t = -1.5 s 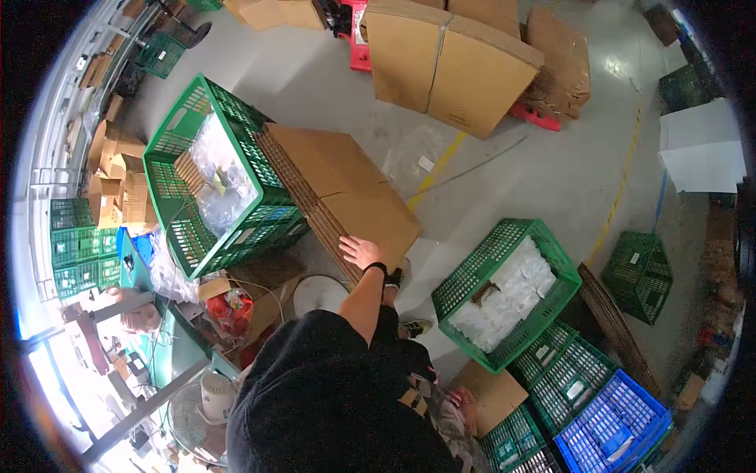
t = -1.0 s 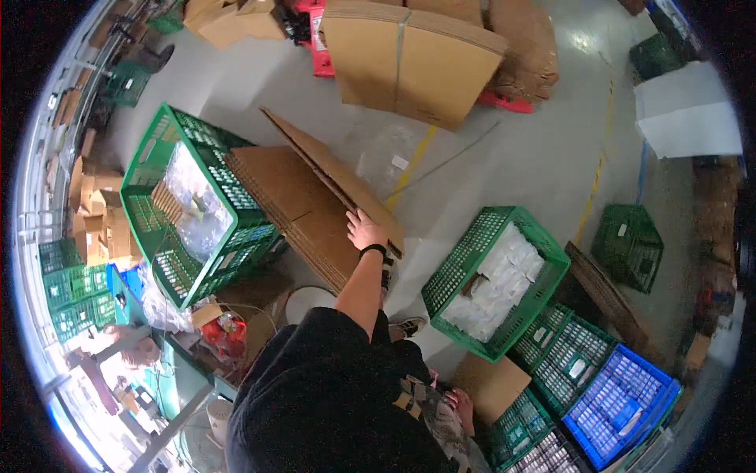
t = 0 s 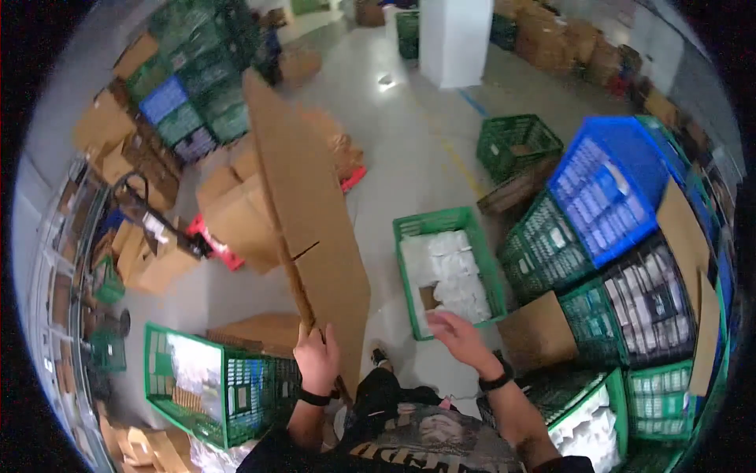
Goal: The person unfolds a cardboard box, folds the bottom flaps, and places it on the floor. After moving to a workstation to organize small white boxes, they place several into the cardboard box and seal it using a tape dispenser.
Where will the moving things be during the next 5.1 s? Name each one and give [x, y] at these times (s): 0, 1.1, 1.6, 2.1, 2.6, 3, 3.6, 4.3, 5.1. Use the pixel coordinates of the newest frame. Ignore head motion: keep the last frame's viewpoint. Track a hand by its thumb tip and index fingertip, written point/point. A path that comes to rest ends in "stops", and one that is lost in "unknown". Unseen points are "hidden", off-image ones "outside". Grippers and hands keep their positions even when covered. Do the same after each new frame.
large brown cardboard box: [310, 231] [499, 345] [527, 345] [501, 415] [488, 470] outside outside outside outside
left hand: [327, 327]/[323, 333] [464, 337]/[484, 335] [511, 287]/[530, 297] [517, 342]/[522, 359] [536, 428]/[537, 435] outside outside outside outside
right hand: [433, 330]/[431, 313] [492, 369]/[515, 357] [507, 391]/[512, 401] [482, 461]/[498, 461] outside outside outside outside outside

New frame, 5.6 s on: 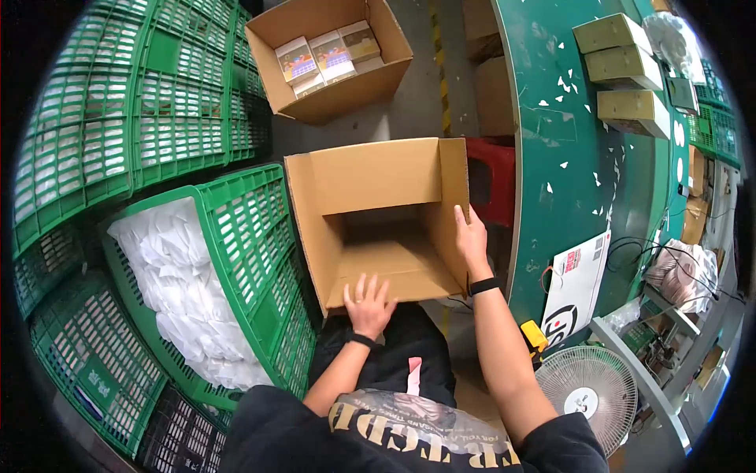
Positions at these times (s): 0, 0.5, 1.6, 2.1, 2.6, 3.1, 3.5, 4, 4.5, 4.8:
large brown cardboard box: [380, 225] [382, 225] [388, 216] [385, 209] [386, 209] [389, 206] [379, 210] [416, 198] stops
left hand: [392, 299]/[385, 278] [385, 217]/[366, 200] [403, 211]/[380, 193] [369, 240]/[357, 217] [390, 241]/[364, 219] [397, 199]/[377, 172] [379, 157]/[366, 147] [357, 177]/[344, 183] [357, 184]/[343, 182] [357, 184]/[345, 181]
right hand: [459, 210]/[461, 196] [461, 217]/[460, 209] [458, 212]/[463, 197] [408, 220]/[428, 204] [410, 235]/[412, 213] [413, 245]/[421, 225] [414, 269]/[401, 271] [480, 206]/[479, 210] [475, 197]/[478, 200] [475, 198]/[475, 198]

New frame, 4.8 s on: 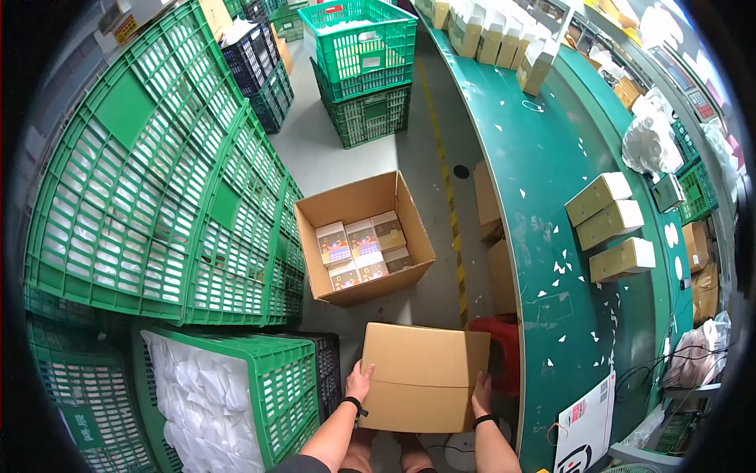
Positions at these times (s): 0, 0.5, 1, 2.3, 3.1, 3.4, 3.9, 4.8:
large brown cardboard box: [423, 377] [425, 406] [424, 446] outside outside hidden hidden hidden
left hand: [373, 365]/[361, 360] [371, 392]/[359, 386] [371, 454]/[356, 445] outside outside outside [358, 376]/[354, 362] [327, 262]/[328, 263]
right hand: [481, 373]/[481, 373] [488, 407]/[478, 408] [491, 436]/[484, 432] outside outside [437, 449]/[432, 448] [530, 309]/[534, 295] [502, 358]/[534, 332]

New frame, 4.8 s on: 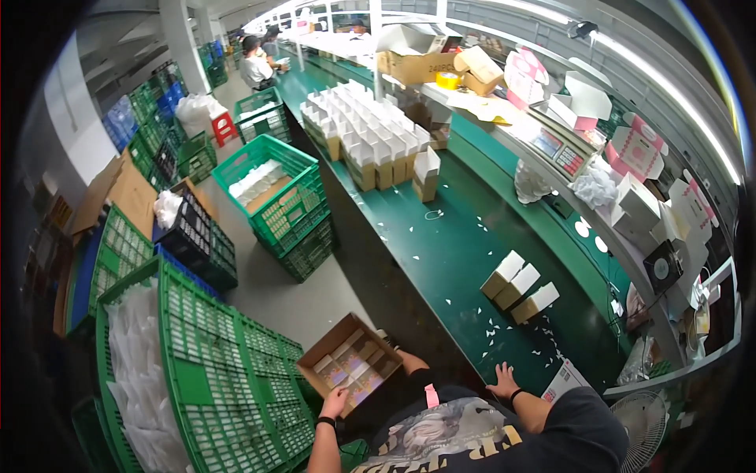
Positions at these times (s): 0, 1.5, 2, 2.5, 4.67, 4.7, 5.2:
batch of open small white boxes: [360, 132] [360, 132] [360, 132] [363, 150] [369, 136] stops
left hand: [347, 391]/[346, 389] [328, 197]/[332, 202] [304, 143]/[305, 152] [299, 125]/[305, 130] [319, 150]/[327, 151] [319, 150]/[327, 151] [298, 133]/[298, 130]
right hand: [483, 389]/[497, 363] [417, 232]/[414, 236] [424, 203]/[426, 211] unknown

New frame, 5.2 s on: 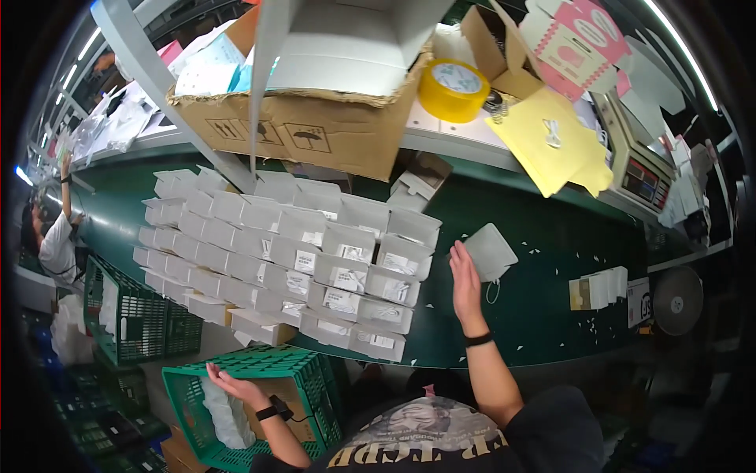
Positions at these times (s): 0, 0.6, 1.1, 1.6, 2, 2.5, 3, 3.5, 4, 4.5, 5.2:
small open white box: [488, 253] [457, 238] [457, 248] stops
small open white box: [419, 181] [419, 181] [419, 181] [450, 182] [519, 250] [451, 325] [434, 318] [446, 313] [444, 322] [434, 326] [425, 358]
pair of small open white boxes: hidden hidden hidden [451, 178] [451, 178] [451, 178] [444, 174] [441, 159] [466, 177] [547, 273] [500, 326]
left hand: [219, 374]/[206, 363] [325, 395]/[324, 381] [453, 329]/[446, 313] [453, 324]/[439, 305] [460, 339]/[454, 316] [449, 355]/[441, 345] [432, 349]/[428, 347] [434, 346]/[430, 332] [429, 341]/[422, 334] [449, 348]/[443, 333] [444, 374]/[440, 370]
right hand: [467, 260]/[462, 243] [462, 248]/[467, 240] [476, 216]/[478, 204] [464, 181]/[466, 167] [524, 263]/[519, 258] [471, 341]/[463, 339] [444, 154]/[440, 142] [438, 122]/[438, 111] [479, 162]/[481, 159] [549, 266]/[550, 266] [506, 330]/[503, 329]

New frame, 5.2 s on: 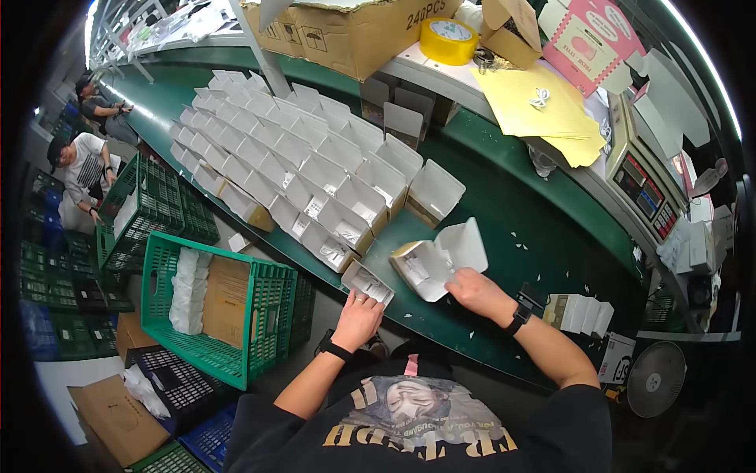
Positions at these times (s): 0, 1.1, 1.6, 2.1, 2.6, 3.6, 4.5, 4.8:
small open white box: [367, 285] [383, 266] [384, 258] stops
pair of small open white boxes: [439, 260] [410, 223] stops
small open white box: [403, 123] [403, 123] [403, 123] [403, 123] [441, 138] [396, 330] [372, 285] [359, 291]
left hand: [381, 314]/[379, 307] [394, 297]/[398, 287] [371, 328]/[371, 320] [361, 353]/[359, 348] [358, 346]/[357, 339] [378, 332]/[373, 301] [381, 317]/[365, 299] [351, 322]/[342, 306]
right hand: [458, 292]/[455, 290] [435, 248]/[449, 230] [477, 165]/[481, 154] [449, 114]/[462, 100] [463, 147]/[471, 138] [422, 348]/[417, 342] [407, 308]/[407, 297] [482, 217]/[493, 205]

